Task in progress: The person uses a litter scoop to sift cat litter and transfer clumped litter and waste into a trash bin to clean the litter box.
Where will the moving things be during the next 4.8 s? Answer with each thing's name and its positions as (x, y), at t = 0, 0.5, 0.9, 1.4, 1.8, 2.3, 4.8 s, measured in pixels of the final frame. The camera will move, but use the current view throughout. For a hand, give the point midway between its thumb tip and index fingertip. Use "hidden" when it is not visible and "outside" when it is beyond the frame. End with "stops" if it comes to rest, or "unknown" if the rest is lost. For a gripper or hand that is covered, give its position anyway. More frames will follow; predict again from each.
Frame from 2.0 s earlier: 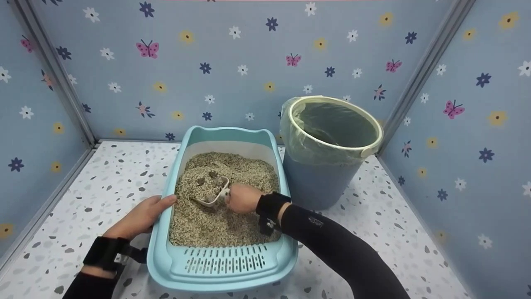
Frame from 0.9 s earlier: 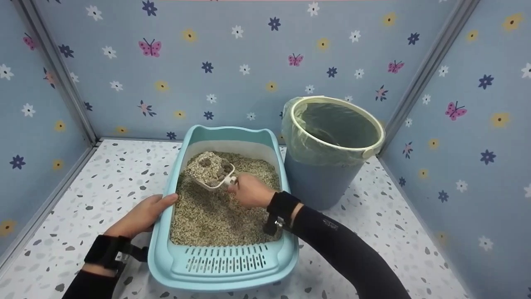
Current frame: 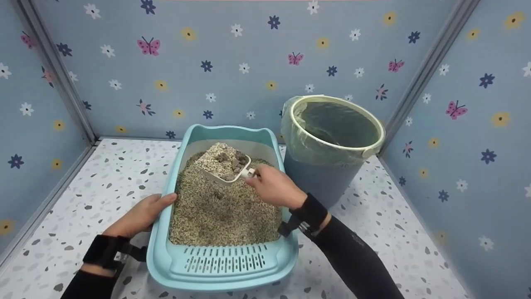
white slotted litter scoop: (227, 164) (238, 174) (246, 184) (248, 183) (249, 184) (251, 186) (246, 188)
right hand: (243, 177) (259, 186) (270, 192) (272, 192) (274, 192) (275, 191) (270, 191)

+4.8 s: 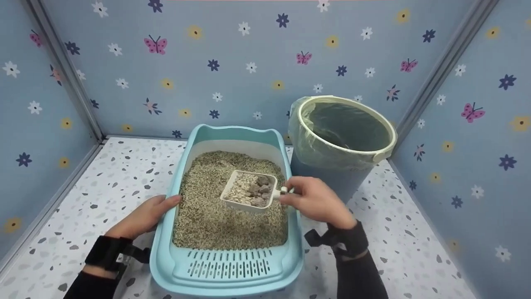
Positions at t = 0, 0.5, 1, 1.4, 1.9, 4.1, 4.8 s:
white slotted litter scoop: (251, 191) (255, 195) (255, 195) (263, 194) (247, 193) (256, 186) (256, 190)

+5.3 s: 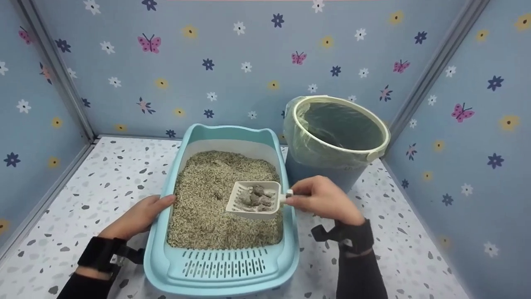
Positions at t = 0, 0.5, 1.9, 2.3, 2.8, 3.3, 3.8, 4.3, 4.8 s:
white slotted litter scoop: (256, 199) (244, 195) (249, 194) (251, 189) (251, 189) (251, 187) (256, 177) (275, 149) (303, 128)
right hand: (276, 198) (272, 196) (275, 196) (274, 192) (274, 192) (274, 190) (281, 181) (304, 157) (328, 137)

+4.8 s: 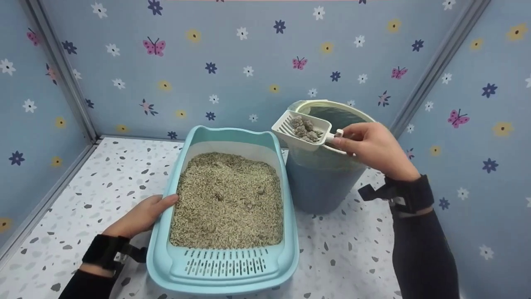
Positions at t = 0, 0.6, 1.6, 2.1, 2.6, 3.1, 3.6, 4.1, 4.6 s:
white slotted litter scoop: (304, 131) (333, 122) (339, 128) (336, 130) (335, 127) (336, 114) (286, 151) (262, 179) (269, 190)
right hand: (328, 140) (349, 132) (357, 137) (361, 139) (362, 136) (359, 128) (311, 153) (280, 173) (271, 163)

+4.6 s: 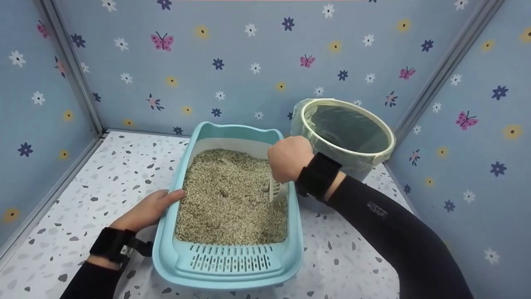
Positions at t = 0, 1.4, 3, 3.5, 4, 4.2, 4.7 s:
white slotted litter scoop: (275, 188) (264, 203) (223, 193) (220, 190) (218, 187) (214, 179) (214, 170)
right hand: (277, 161) (271, 174) (231, 191) unknown

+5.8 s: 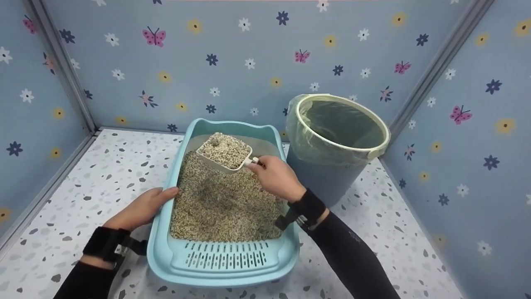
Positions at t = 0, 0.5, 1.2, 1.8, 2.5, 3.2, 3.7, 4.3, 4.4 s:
white slotted litter scoop: (227, 153) (247, 162) (251, 168) (252, 169) (248, 172) (253, 177) (248, 174) stops
right hand: (247, 166) (269, 176) (273, 182) (278, 181) (274, 182) (276, 184) stops

